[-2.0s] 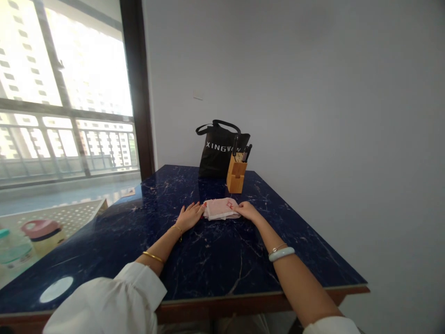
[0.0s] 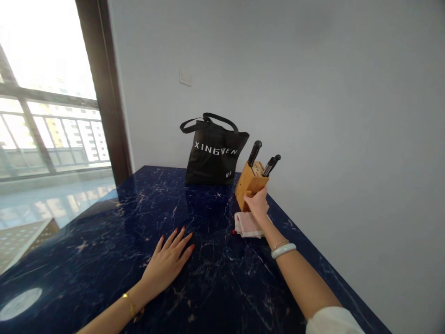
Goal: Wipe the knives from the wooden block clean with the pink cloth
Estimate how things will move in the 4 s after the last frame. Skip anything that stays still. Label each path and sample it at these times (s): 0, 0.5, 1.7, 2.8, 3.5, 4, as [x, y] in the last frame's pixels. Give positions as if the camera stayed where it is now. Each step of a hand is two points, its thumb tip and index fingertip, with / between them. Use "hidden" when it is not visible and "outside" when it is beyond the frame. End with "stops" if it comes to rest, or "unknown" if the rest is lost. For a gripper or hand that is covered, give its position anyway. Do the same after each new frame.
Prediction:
right hand: [245, 194]/[265, 185] [225, 227]/[234, 202] [210, 259]/[215, 232] [213, 262]/[216, 236] stops

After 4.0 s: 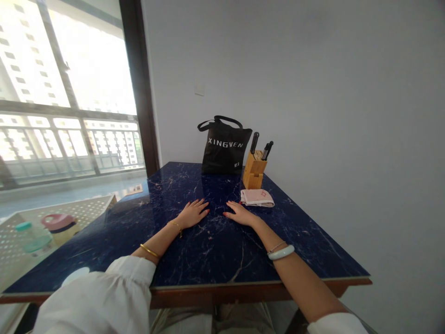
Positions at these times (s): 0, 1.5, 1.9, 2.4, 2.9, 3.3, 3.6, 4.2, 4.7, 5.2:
wooden knife block with knives: [254, 172] [253, 170] [237, 171] [192, 170] [184, 167] stops
pink cloth: [257, 198] [257, 198] [257, 198] [257, 198] [257, 198] [257, 198] [253, 196] [210, 190] [177, 189] [179, 191]
right hand: [224, 214]/[226, 203] [248, 177]/[262, 172] [231, 176]/[246, 169] [184, 173]/[201, 164] [176, 172]/[197, 163] [234, 191]/[230, 183] [256, 204]/[251, 195] [208, 192]/[204, 193] [171, 193]/[172, 190] [232, 220]/[233, 206]

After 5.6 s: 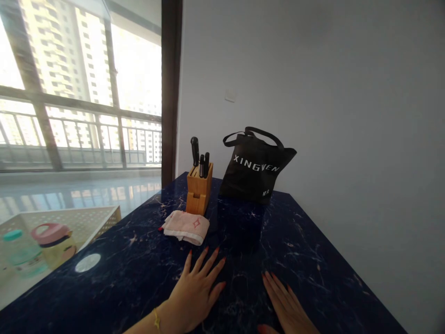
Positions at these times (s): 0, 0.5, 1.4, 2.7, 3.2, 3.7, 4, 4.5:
wooden knife block with knives: [199, 191] [199, 191] [199, 191] [199, 191] [199, 191] [206, 191] [241, 202] [280, 210]
right hand: [263, 327]/[262, 279] [266, 328]/[264, 278] [267, 329]/[264, 279] [207, 230]/[215, 213] [190, 205]/[216, 195] [196, 192]/[219, 185] [232, 200]/[255, 194] [272, 209]/[297, 205]

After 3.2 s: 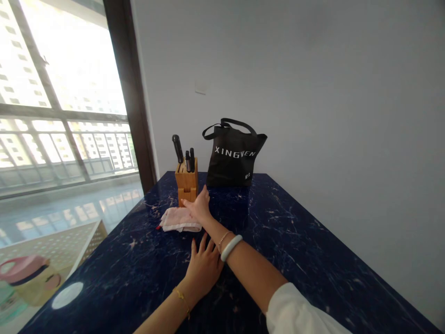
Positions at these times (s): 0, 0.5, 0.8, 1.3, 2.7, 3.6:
wooden knife block with knives: [187, 185] [195, 185] [228, 187] [260, 187] stops
pink cloth: [180, 220] [180, 220] [180, 220] [182, 218] [266, 215] [283, 235]
left hand: [221, 257]/[224, 243] [218, 259]/[225, 246] [221, 254]/[225, 238] [207, 233]/[210, 224] [243, 216]/[239, 213] [234, 247]/[239, 239]
right hand: [183, 200]/[205, 186] [186, 188]/[206, 177] [220, 187]/[238, 178] [254, 187]/[272, 180] [282, 213]/[276, 210] [252, 150]/[257, 147]

